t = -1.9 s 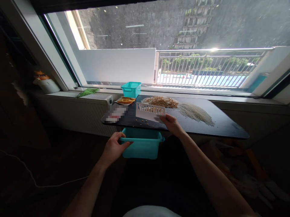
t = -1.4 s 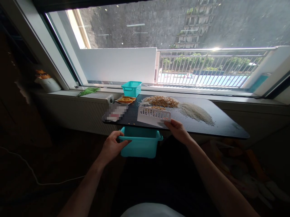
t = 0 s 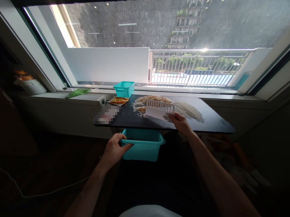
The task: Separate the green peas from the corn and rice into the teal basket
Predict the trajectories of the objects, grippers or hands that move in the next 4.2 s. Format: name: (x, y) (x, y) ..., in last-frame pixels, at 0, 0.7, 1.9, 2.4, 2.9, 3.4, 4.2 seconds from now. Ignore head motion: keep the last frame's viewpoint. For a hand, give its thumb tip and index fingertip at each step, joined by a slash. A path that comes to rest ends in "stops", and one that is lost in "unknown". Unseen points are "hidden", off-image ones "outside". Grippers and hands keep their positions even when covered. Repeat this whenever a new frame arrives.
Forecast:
white slotted plastic scraper: (160, 111) (158, 112) (157, 109) (152, 120) (168, 106) (168, 109) (170, 113)
right hand: (168, 115)/(165, 114) (167, 116)/(164, 115) (164, 112)/(162, 112) (163, 124)/(160, 123) (174, 110)/(173, 110) (175, 115)/(173, 115) (178, 119)/(175, 118)

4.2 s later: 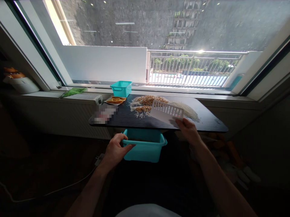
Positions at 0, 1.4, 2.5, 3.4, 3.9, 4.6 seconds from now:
teal plastic basket: (144, 145) (143, 145) (142, 145) (125, 142) (118, 145) (118, 143)
white slotted plastic scraper: (167, 113) (162, 109) (158, 114) (141, 119) (147, 115) (161, 108)
left hand: (133, 142)/(128, 142) (132, 142)/(128, 142) (132, 141)/(127, 142) (115, 140)/(110, 140) (107, 142)/(102, 141) (107, 140)/(99, 140)
right hand: (175, 119)/(172, 118) (168, 112)/(167, 113) (166, 116)/(164, 116) (150, 122)/(149, 121) (155, 119)/(153, 118) (168, 113)/(166, 112)

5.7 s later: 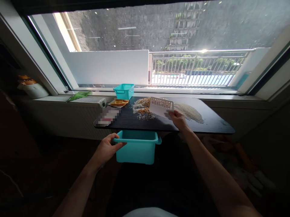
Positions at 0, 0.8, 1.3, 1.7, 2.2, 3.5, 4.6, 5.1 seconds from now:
teal plastic basket: (136, 146) (144, 146) (145, 147) (144, 147) (144, 147) (139, 149) (138, 148) (143, 147)
white slotted plastic scraper: (161, 107) (160, 112) (161, 114) (159, 114) (158, 116) (154, 122) (160, 119) (158, 112)
left hand: (127, 141)/(119, 143) (132, 142)/(126, 143) (133, 145)/(128, 146) (132, 146)/(127, 147) (132, 146)/(127, 147) (128, 152)/(126, 148) (133, 158)/(133, 158) (136, 151)/(135, 154)
right hand: (167, 109)/(165, 111) (166, 113)/(165, 114) (168, 116)/(167, 116) (166, 117)/(165, 117) (165, 118)/(164, 118) (162, 129)/(159, 125) (167, 126)/(165, 124) (163, 115)/(161, 116)

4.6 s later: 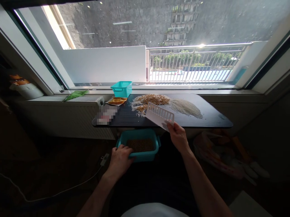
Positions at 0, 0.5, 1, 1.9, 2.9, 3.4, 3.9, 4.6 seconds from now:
teal plastic basket: (139, 145) (143, 144) (143, 143) (141, 142) (139, 141) (138, 141) (137, 141) (129, 142)
white slotted plastic scraper: (159, 116) (158, 108) (158, 110) (157, 111) (155, 110) (154, 110) (154, 111) (139, 111)
left hand: (133, 155)/(133, 156) (136, 148)/(136, 151) (137, 146)/(136, 148) (135, 145)/(134, 147) (134, 144)/(133, 145) (134, 144)/(133, 145) (132, 144)/(131, 146) (124, 145)/(123, 147)
right hand: (166, 122)/(164, 121) (162, 112)/(161, 112) (163, 112)/(162, 113) (164, 112)/(162, 113) (161, 112)/(160, 112) (160, 113)/(159, 113) (161, 112)/(159, 113) (146, 114)/(144, 114)

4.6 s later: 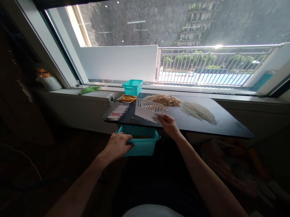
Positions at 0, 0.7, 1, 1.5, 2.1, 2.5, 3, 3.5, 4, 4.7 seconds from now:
teal plastic basket: (137, 140) (136, 141) (143, 142) (145, 142) (145, 144) (147, 144) (150, 144) (144, 142) (142, 142) (153, 143)
white slotted plastic scraper: (150, 111) (167, 107) (167, 104) (154, 112) (155, 115) (170, 111) (187, 109) (168, 112) (164, 117) (175, 106)
left hand: (132, 143)/(131, 145) (131, 143)/(130, 144) (138, 143)/(137, 144) (139, 145)/(138, 146) (140, 145)/(139, 147) (141, 146)/(141, 146) (145, 145)/(144, 145) (139, 143)/(139, 143) (136, 144)/(135, 145) (147, 144)/(146, 145)
right hand: (157, 115)/(154, 115) (172, 111)/(170, 111) (172, 107)/(170, 108) (162, 118)/(157, 118) (166, 125)/(160, 121) (178, 121)/(174, 117) (191, 117)/(188, 113) (176, 119)/(171, 118) (175, 122)/(171, 122) (182, 114)/(180, 114)

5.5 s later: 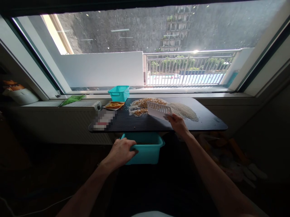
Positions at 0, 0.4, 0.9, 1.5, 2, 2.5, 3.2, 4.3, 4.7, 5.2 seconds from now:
teal plastic basket: (142, 148) (138, 147) (126, 146) (119, 148) (139, 147) (145, 146) (149, 148) (148, 147) (146, 147) (143, 146)
white slotted plastic scraper: (159, 111) (157, 112) (140, 125) (135, 121) (154, 102) (151, 108) (154, 114) (149, 117) (153, 115) (153, 118)
small pile of corn and rice: (141, 112) (141, 112) (141, 112) (141, 112) (141, 112) (141, 112) (144, 96) (141, 103) (140, 104) (143, 109)
left hand: (137, 149)/(136, 150) (132, 148)/(132, 149) (119, 149)/(118, 152) (113, 149)/(111, 152) (134, 148)/(133, 149) (138, 148)/(138, 151) (137, 151)/(139, 152) (133, 153)/(137, 153) (133, 152)/(135, 152) (130, 150)/(132, 151)
right hand: (167, 115)/(165, 115) (164, 116)/(161, 115) (149, 127)/(146, 126) (146, 122)/(144, 123) (160, 105)/(159, 106) (158, 108)/(158, 112) (162, 114)/(158, 114) (157, 115)/(152, 116) (160, 114)/(155, 113) (160, 119)/(155, 117)

